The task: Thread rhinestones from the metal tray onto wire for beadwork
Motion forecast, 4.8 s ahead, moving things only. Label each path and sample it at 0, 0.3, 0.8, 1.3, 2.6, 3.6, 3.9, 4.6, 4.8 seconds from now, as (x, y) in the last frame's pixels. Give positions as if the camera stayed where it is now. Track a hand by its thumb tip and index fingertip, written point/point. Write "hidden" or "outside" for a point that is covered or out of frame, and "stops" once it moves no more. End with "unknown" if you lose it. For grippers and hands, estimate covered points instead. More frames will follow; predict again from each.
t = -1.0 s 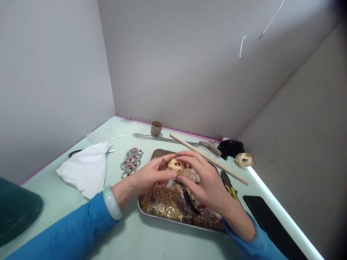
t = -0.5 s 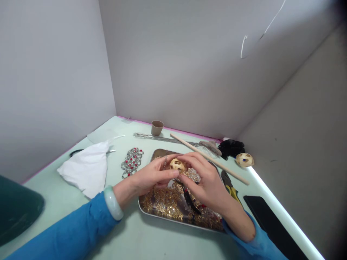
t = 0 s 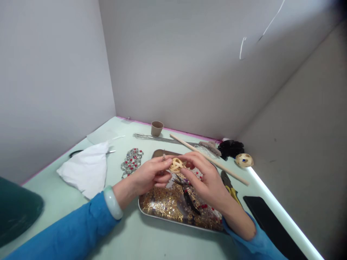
gold openwork ball: (177, 165) (177, 168) (178, 172) (178, 169) stops
left hand: (173, 161)/(179, 164) (177, 165)/(180, 174) (177, 164)/(182, 182) (176, 160)/(181, 179) (179, 170)/(182, 162) (182, 174)/(182, 164) (183, 174)/(185, 164) (183, 173)/(183, 163) (183, 175)/(183, 162)
right hand: (186, 169)/(178, 160) (185, 167)/(179, 163) (185, 166)/(178, 163) (186, 165)/(179, 160) (183, 175)/(181, 158) (186, 178)/(178, 160) (186, 175)/(180, 160) stops

